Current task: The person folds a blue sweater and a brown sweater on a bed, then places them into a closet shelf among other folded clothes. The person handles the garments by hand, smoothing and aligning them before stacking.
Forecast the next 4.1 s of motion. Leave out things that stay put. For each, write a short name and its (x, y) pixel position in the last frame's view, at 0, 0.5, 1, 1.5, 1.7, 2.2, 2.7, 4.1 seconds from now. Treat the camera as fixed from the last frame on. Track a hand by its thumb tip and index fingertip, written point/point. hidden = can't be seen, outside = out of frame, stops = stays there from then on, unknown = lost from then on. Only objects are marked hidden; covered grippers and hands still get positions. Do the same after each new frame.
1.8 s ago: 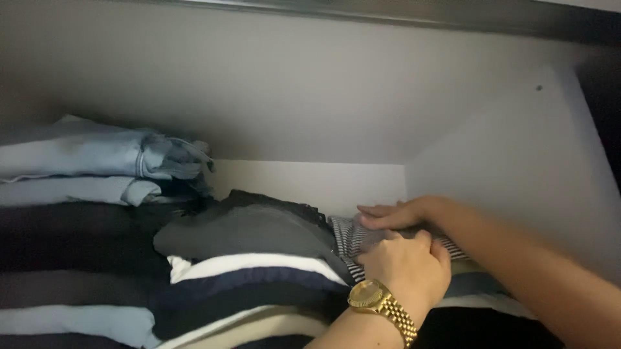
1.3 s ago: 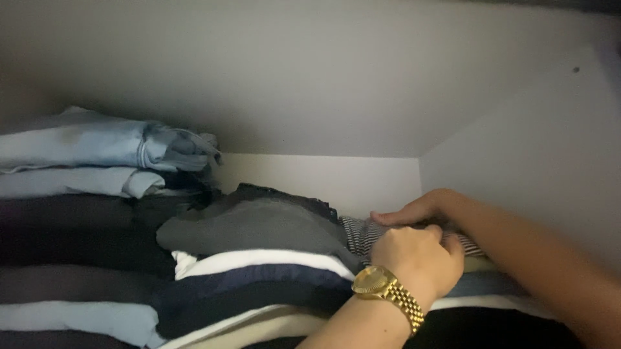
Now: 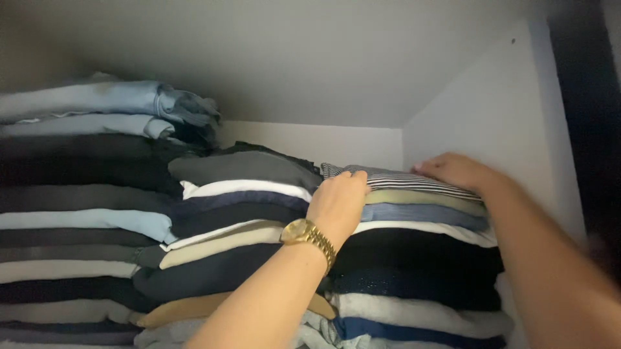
black-and-white striped garment: (398, 180) (402, 180) (398, 166) stops
left hand: (366, 190)/(359, 186) (357, 192)/(357, 185) (337, 240)/(351, 237) (344, 313)/(319, 262) (341, 315)/(311, 270) (337, 321)/(303, 271) (331, 332)/(295, 282) outside
right hand: (409, 167)/(416, 172) (377, 180)/(377, 177) (459, 199)/(469, 208) (400, 265)/(407, 209) (364, 288)/(359, 234) (348, 304)/(343, 241) outside/(325, 297) outside/(298, 334)

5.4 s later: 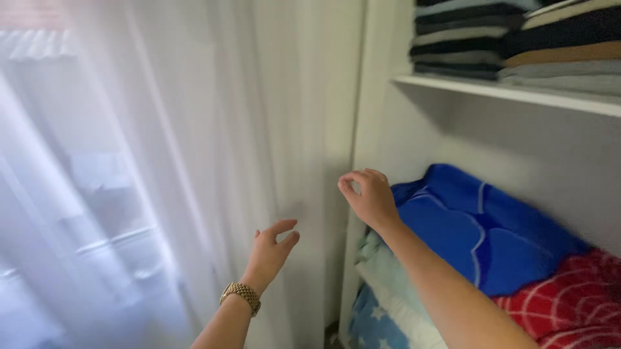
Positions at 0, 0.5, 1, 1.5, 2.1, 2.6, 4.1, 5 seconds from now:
left hand: (297, 234)/(296, 223) (232, 305)/(232, 292) outside outside outside outside outside outside
right hand: (341, 180)/(340, 183) (258, 256)/(259, 255) (171, 338)/(171, 336) outside outside outside outside outside

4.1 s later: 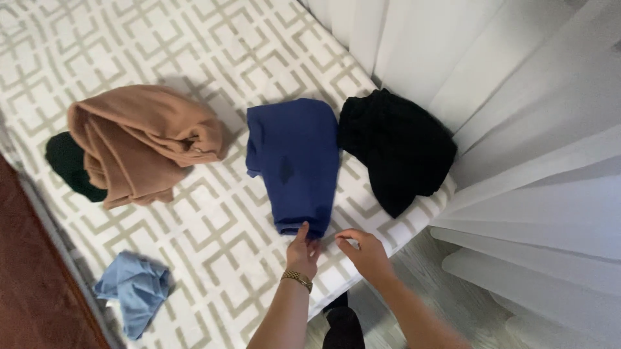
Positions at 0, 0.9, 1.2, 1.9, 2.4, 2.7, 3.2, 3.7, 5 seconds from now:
blue sweater: (295, 165) (296, 156) (326, 208) outside outside outside outside outside outside
left hand: (309, 221)/(310, 232) (340, 211)/(329, 201) (383, 236)/(367, 223) outside unknown
right hand: (337, 239)/(334, 238) (366, 265)/(359, 263) (398, 300)/(389, 292) outside outside outside outside outside outside

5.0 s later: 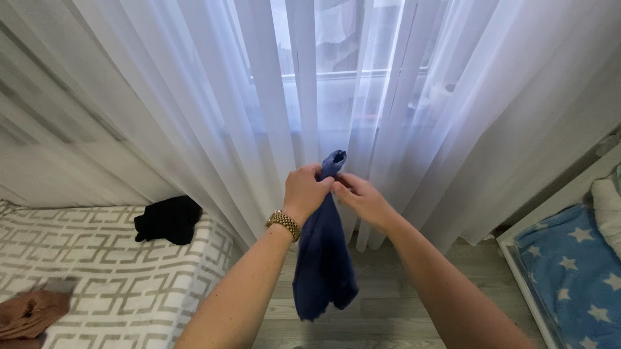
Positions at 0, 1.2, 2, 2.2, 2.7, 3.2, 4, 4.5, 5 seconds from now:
blue sweater: (324, 247) (332, 217) (332, 214) (333, 207) (349, 237) (348, 232) (335, 244) (332, 241) (337, 230)
left hand: (332, 180)/(326, 184) (285, 158)/(288, 156) (249, 168)/(249, 168) (255, 160)/(253, 167) (236, 171)/(237, 176) (291, 163)/(295, 169) (349, 179)/(340, 170) (342, 199)/(348, 185) (327, 201)/(340, 182)
right hand: (329, 181)/(327, 182) (400, 162)/(394, 158) (407, 161)/(407, 150) (422, 151)/(426, 148) (464, 171)/(463, 182) (390, 161)/(388, 162) (358, 169)/(339, 172) (352, 198)/(352, 154) (358, 184)/(356, 172)

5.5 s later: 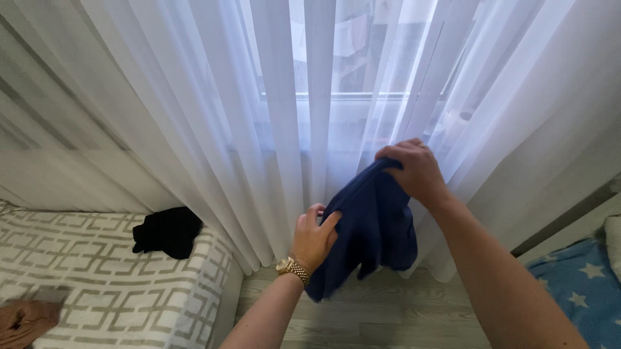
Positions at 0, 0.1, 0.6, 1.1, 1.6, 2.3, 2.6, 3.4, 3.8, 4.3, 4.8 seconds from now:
blue sweater: (366, 225) (372, 217) (373, 229) (349, 251) (345, 236) (353, 236) (348, 244) (332, 238) (332, 250) (264, 274) (119, 218)
left hand: (332, 227)/(340, 212) (336, 232)/(338, 221) (385, 192)/(367, 152) (355, 172)/(376, 136) (367, 189)/(355, 180) (368, 195)/(371, 179) (341, 208)/(342, 193) (341, 211)/(350, 198) (287, 229)/(293, 218) (213, 248)/(222, 244) (21, 198)/(37, 182)
right hand: (382, 169)/(376, 154) (392, 162)/(385, 145) (386, 169)/(379, 155) (366, 173)/(373, 168) (371, 203)/(365, 194) (377, 205)/(381, 187) (380, 198)/(374, 184) (379, 203)/(364, 196) (356, 210)/(338, 206) (294, 227)/(284, 228) (152, 165)/(142, 163)

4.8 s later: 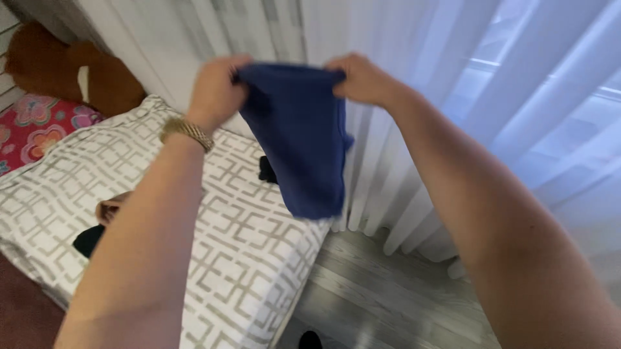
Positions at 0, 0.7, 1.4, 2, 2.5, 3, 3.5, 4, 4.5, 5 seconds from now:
blue sweater: (301, 136) (295, 201) (303, 224) (299, 206) (305, 204) (308, 205) (308, 206) (304, 191) stops
left hand: (240, 89)/(255, 78) (280, 252)/(288, 242) (308, 310)/(315, 294) (286, 247)/(281, 226) (274, 194)/(269, 184) (277, 189)/(272, 183) (281, 195)/(268, 184) (309, 211)/(304, 201) (309, 214)/(301, 205) (303, 216)/(290, 208)
right hand: (340, 93)/(333, 88) (331, 226)/(320, 225) (359, 274)/(344, 273) (341, 232)/(334, 224) (322, 182)/(325, 176) (319, 175)/(322, 173) (319, 173)/(322, 170) (310, 202)/(310, 188) (310, 202)/(309, 190) (314, 202)/(326, 186)

